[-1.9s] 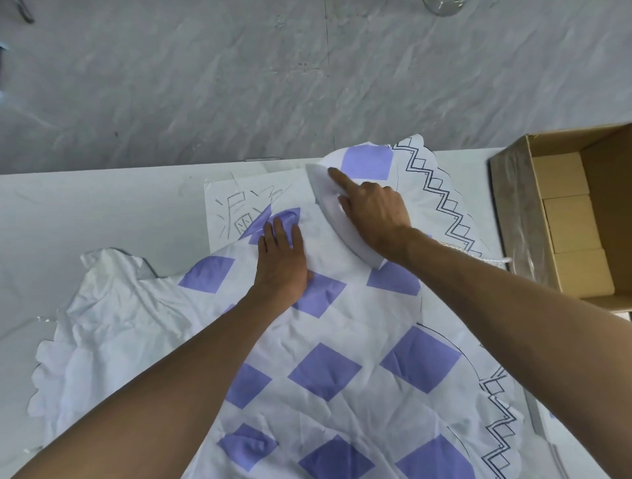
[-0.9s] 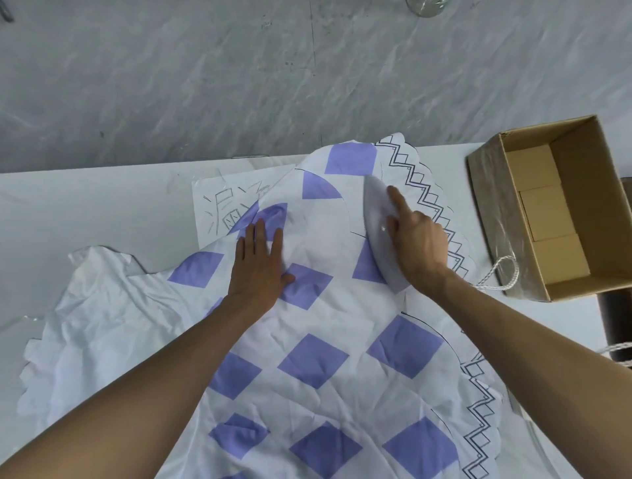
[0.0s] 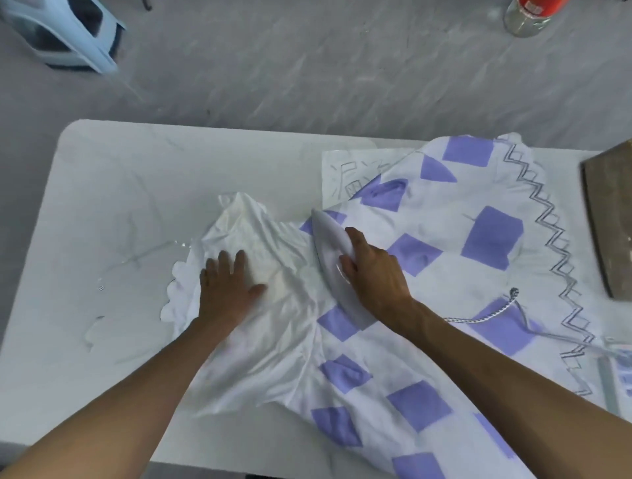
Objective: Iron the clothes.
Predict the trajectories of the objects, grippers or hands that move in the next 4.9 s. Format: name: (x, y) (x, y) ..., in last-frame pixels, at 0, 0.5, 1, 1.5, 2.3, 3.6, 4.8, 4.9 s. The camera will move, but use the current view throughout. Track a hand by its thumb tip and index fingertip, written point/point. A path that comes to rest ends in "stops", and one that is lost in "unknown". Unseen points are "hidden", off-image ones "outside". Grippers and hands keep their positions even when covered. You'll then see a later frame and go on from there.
white electric iron: (343, 269) (252, 257) (248, 254) (303, 254) (296, 221) (268, 250) (260, 277) (248, 268)
left hand: (258, 284)/(237, 252) (217, 302)/(210, 273) (217, 256)/(214, 227) (207, 258)/(194, 225) (274, 295)/(250, 270) (277, 312)/(241, 314) (241, 334)/(207, 335) (241, 334)/(207, 336)
right hand: (336, 254)/(340, 231) (247, 252)/(261, 236) (249, 240)/(262, 227) (307, 234)/(322, 230) (296, 220)/(305, 204) (258, 242)/(262, 226) (251, 280)/(261, 255) (238, 271)/(247, 245)

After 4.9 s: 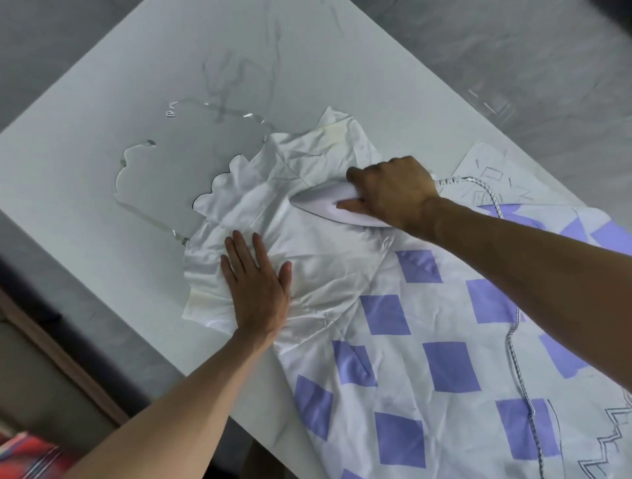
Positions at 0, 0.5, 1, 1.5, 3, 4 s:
white electric iron: (346, 202) (329, 145) (352, 234) (329, 249) (278, 158) (242, 190)
left hand: (282, 260)/(248, 238) (283, 260)/(248, 237) (275, 261)/(249, 238) (249, 265)/(217, 241) (228, 260)/(198, 238) (207, 275)/(179, 247)
right hand: (337, 198)/(360, 179) (319, 130)/(342, 117) (355, 241)/(376, 221) (324, 253)/(341, 229) (271, 148)/(297, 133) (235, 186)/(259, 167)

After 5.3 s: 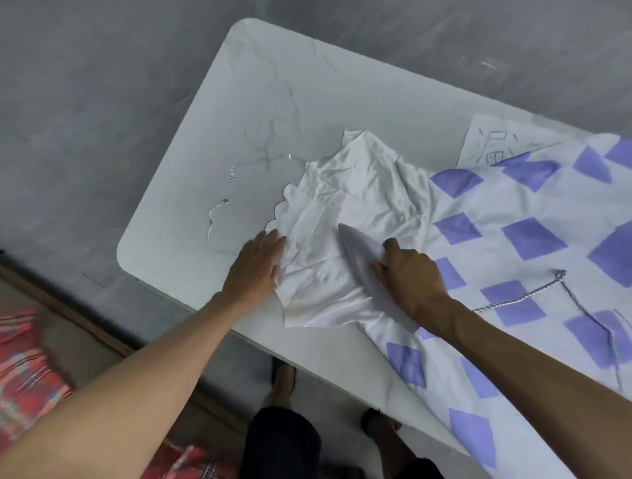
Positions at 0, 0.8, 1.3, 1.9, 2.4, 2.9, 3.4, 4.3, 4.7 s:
white electric iron: (379, 277) (293, 286) (304, 287) (357, 297) (342, 304) (410, 337) (398, 305) (362, 306) (335, 302)
left hand: (272, 265)/(281, 239) (268, 237)/(279, 217) (269, 247)/(283, 215) (275, 255)/(287, 218) (299, 308)/(303, 244) (294, 291)/(303, 253) (391, 230)/(415, 231) (402, 245)/(422, 252) (399, 248)/(422, 251)
right hand: (370, 259)/(383, 247) (285, 284)/(296, 263) (295, 282)/(305, 259) (359, 288)/(371, 267) (339, 296)/(349, 274) (414, 323)/(426, 307) (397, 295)/(411, 305) (371, 284)/(384, 297) (330, 279)/(344, 288)

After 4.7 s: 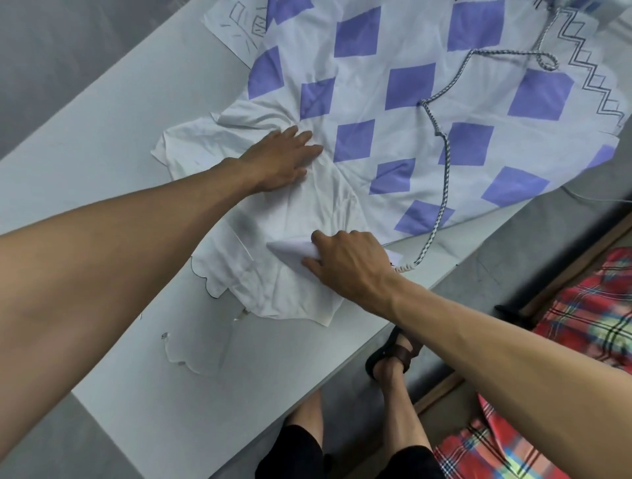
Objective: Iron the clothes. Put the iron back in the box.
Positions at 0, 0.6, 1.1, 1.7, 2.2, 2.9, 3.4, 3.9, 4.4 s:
white electric iron: (331, 260) (317, 288) (321, 275) (301, 314) (345, 236) (574, 17) outside outside outside
left hand: (304, 166)/(318, 144) (278, 204)/(290, 175) (225, 208)/(240, 187) (211, 239)/(228, 210) (212, 211)/(218, 195) (415, 64)/(423, 52) outside outside outside
right hand: (303, 254)/(321, 243) (291, 293)/(308, 278) (296, 272)/(314, 257) (274, 323)/(292, 304) (322, 211)/(350, 210) outside outside outside outside

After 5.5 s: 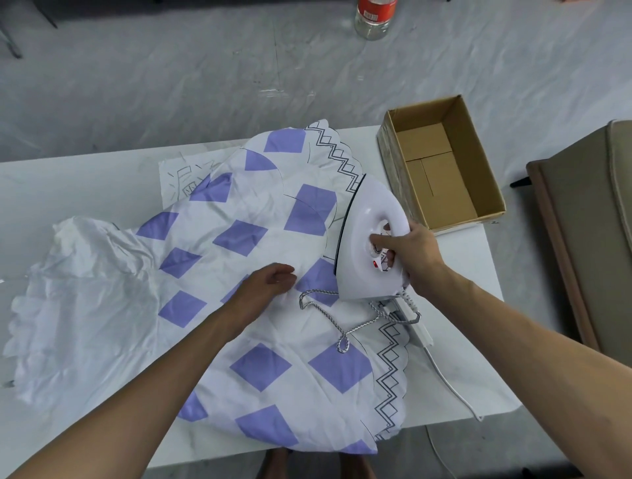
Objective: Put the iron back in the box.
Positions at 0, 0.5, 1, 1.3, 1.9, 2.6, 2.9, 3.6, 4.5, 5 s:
white electric iron: (371, 241) (378, 233) (363, 228) (353, 231) (348, 229) (344, 223) (345, 221) (343, 223) (479, 161) (502, 165)
left hand: (296, 281)/(300, 275) (306, 309)/(306, 313) (316, 244)/(341, 273) (326, 253)/(333, 267) (319, 247)/(331, 262) (318, 246)/(327, 258) (318, 243)/(326, 254) (317, 246)/(327, 258) (368, 273)/(356, 262) (405, 275)/(408, 285)
right hand: (373, 241)/(387, 235) (378, 225)/(393, 221) (364, 222)/(376, 221) (356, 225)/(367, 225) (345, 229)/(359, 234) (338, 223)/(353, 230) (337, 224)/(356, 226) (343, 219)/(352, 230) (492, 144)/(493, 162) (500, 147)/(494, 162)

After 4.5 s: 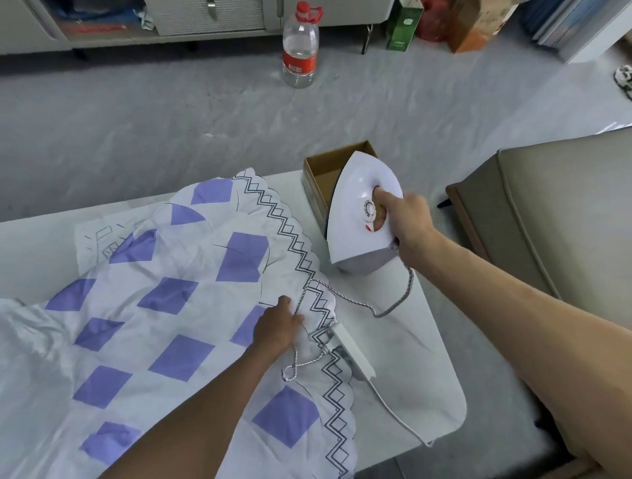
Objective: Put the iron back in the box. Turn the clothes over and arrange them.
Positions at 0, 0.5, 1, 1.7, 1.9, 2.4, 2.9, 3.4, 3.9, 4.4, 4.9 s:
white electric iron: (363, 211) (387, 211) (381, 191) (355, 206) (356, 210) (355, 212) (355, 210) (325, 209) stops
white dress with purple diamonds: (163, 346) (163, 346) (163, 346) (163, 346) (163, 346) (163, 346) (163, 346) (163, 346) (198, 352) (184, 357) (148, 363)
left hand: (303, 315)/(291, 305) (340, 310)/(343, 320) (361, 286)/(364, 290) (345, 242)/(333, 234) (346, 242)/(335, 235) (344, 247)/(328, 239) (326, 253)/(322, 249) (76, 321)/(88, 313) outside outside outside
right hand: (380, 192)/(382, 207) (394, 190)/(394, 202) (379, 169)/(380, 177) (353, 193)/(361, 191) (352, 198)/(361, 196) (351, 200)/(358, 201) (347, 198)/(348, 190) (164, 290)/(158, 291) (90, 293)/(94, 275) (140, 278)/(142, 268) (148, 231)/(161, 229)

